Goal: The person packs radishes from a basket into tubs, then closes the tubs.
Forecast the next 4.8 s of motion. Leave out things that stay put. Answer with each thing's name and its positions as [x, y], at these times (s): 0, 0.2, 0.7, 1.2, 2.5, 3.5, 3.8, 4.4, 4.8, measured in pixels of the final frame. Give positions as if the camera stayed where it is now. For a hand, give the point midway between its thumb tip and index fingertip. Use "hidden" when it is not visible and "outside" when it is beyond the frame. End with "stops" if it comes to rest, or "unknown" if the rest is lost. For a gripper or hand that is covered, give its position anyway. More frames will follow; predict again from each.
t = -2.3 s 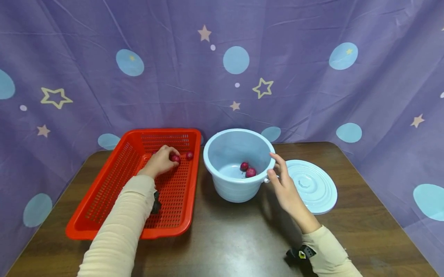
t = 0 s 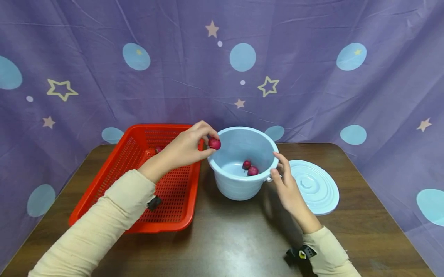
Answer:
red radish: [214, 144] [218, 145] [220, 152] hidden [235, 163] stops
red radish: [158, 149] [158, 149] [158, 149] [158, 149] hidden [159, 151] [159, 150] [160, 145] [164, 141]
left hand: [211, 145] [215, 147] [217, 154] [215, 152] [169, 143] [155, 151] [156, 151] [157, 146] [162, 142]

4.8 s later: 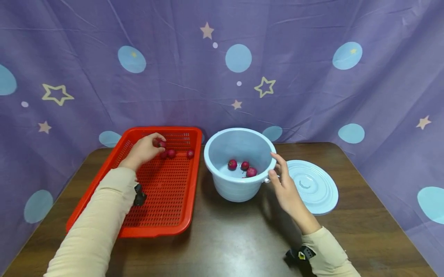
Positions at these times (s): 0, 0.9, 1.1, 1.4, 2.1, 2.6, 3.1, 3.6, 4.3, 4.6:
red radish: [162, 144] [179, 138] [184, 138] [193, 140] [211, 148] [213, 152] [218, 167] hidden hidden hidden
left hand: [160, 144] [177, 139] [181, 139] [190, 141] [206, 149] [208, 154] [208, 153] [191, 144] [171, 142] [165, 145]

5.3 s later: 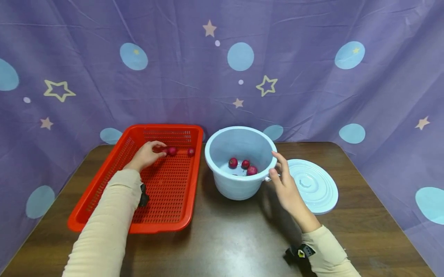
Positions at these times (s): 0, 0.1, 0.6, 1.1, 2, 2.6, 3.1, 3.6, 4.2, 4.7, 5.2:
red radish: [164, 152] [164, 152] [165, 152] [165, 151] [165, 150] [171, 145] [179, 143] [196, 140] [212, 147] [215, 153] hidden
left hand: [161, 150] [162, 151] [162, 151] [162, 151] [163, 151] [168, 146] [175, 143] [192, 142] [208, 148] [211, 154] [208, 153]

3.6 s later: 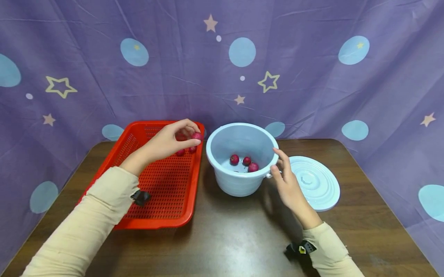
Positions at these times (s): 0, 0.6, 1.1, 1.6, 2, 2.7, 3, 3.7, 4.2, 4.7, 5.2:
red radish: [197, 137] [214, 144] [216, 149] hidden hidden hidden hidden hidden hidden hidden hidden
red radish: [180, 152] [180, 152] [180, 152] [180, 152] [180, 152] [180, 152] [180, 152] [180, 150] [180, 150] [181, 152] [188, 144]
left hand: [194, 138] [210, 145] [212, 151] [210, 150] [198, 142] [184, 142] [181, 145] [177, 150] [177, 151] [177, 153] [183, 145]

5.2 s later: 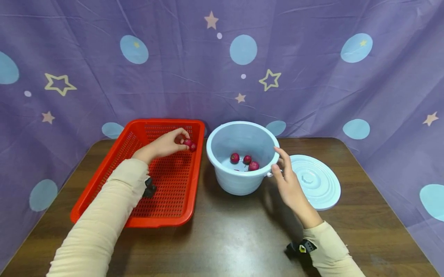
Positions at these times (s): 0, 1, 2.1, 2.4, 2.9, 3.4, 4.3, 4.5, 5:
red radish: [188, 142] [208, 136] [226, 165] hidden hidden hidden hidden hidden hidden
left hand: [183, 144] [204, 137] [218, 154] [212, 144] [193, 134] [187, 138] [189, 148] stops

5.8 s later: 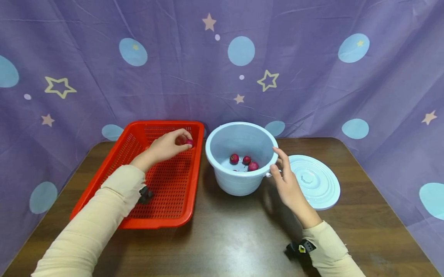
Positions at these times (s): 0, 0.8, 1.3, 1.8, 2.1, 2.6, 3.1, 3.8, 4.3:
red radish: [189, 142] [198, 136] [212, 143] [220, 151] [219, 155] [224, 164] stops
left hand: [186, 143] [196, 137] [209, 144] [216, 152] [216, 153] [212, 150] [212, 157] [257, 213] [278, 204]
right hand: [267, 157] [267, 157] [267, 157] [267, 157] [267, 157] [267, 156] [272, 153] [319, 160] [328, 183]

